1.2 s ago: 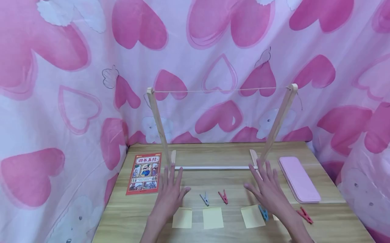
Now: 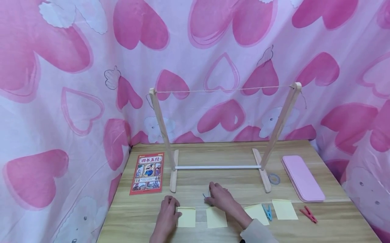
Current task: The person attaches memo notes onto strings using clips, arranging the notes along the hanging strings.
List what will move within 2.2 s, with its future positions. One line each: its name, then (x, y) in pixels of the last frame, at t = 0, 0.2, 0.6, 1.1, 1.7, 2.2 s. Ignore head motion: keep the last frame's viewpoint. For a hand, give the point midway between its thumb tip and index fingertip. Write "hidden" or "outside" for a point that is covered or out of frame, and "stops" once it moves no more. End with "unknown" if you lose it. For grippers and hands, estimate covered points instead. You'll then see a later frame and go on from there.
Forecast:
yellow memo note: (186, 217) (186, 217) (187, 216) (194, 206) (195, 173) (192, 143)
gray-blue clothespin: (205, 198) (205, 197) (203, 196) (213, 179) (219, 154) (210, 120)
left hand: (180, 213) (180, 212) (179, 209) (186, 200) (187, 161) (181, 132)
right hand: (208, 198) (207, 199) (206, 196) (211, 182) (221, 151) (213, 115)

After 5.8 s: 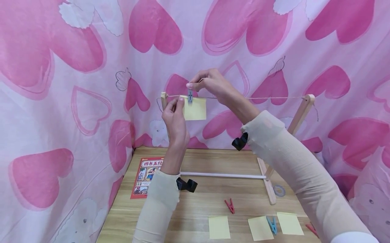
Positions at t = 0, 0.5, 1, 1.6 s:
left hand: (182, 96) (183, 99) (181, 101) (180, 112)

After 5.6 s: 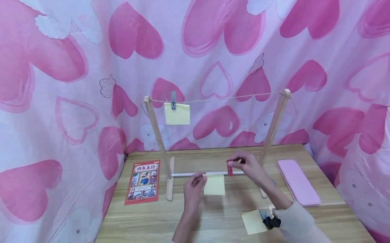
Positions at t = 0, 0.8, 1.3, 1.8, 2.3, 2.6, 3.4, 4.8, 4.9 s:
yellow memo note: (214, 185) (220, 131) (215, 120) (214, 120) (214, 117) (212, 112) (210, 112) stops
red clothespin: (230, 168) (223, 113) (213, 94) (211, 92) (209, 91) (207, 92) (204, 95) stops
left hand: (206, 177) (210, 124) (206, 115) (205, 113) (205, 109) (201, 105) (198, 103) stops
right hand: (229, 164) (223, 102) (212, 83) (210, 80) (207, 80) (205, 81) (202, 85) stops

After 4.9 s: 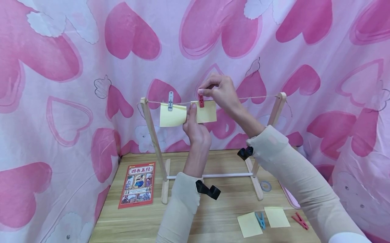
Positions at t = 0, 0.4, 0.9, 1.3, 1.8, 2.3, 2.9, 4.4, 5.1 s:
yellow memo note: (206, 112) (205, 112) (205, 113) (203, 114) (203, 119) (203, 118) (205, 102) stops
red clothespin: (202, 99) (201, 100) (200, 100) (200, 102) (200, 104) (200, 103) (200, 108) stops
left hand: (194, 102) (194, 103) (194, 104) (194, 106) (195, 113) (194, 119) (193, 129) (241, 216) (244, 225)
right hand: (199, 89) (198, 90) (198, 92) (199, 94) (199, 95) (201, 92) (217, 86) (267, 182) (259, 215)

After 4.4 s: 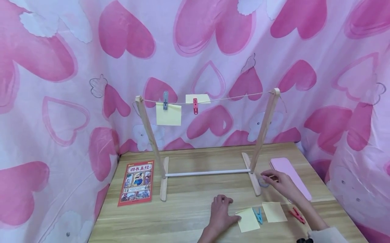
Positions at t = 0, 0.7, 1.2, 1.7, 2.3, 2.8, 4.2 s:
yellow memo note: (248, 220) (247, 220) (247, 221) (243, 220) (237, 203) (231, 152) (226, 112)
turquoise clothespin: (258, 216) (259, 219) (258, 210) (258, 205) (261, 190) (261, 145) (230, 89)
left hand: (238, 212) (242, 221) (240, 218) (240, 213) (234, 194) (223, 145) (217, 105)
right hand: (264, 178) (257, 211) (257, 212) (258, 206) (262, 189) (262, 137) (230, 79)

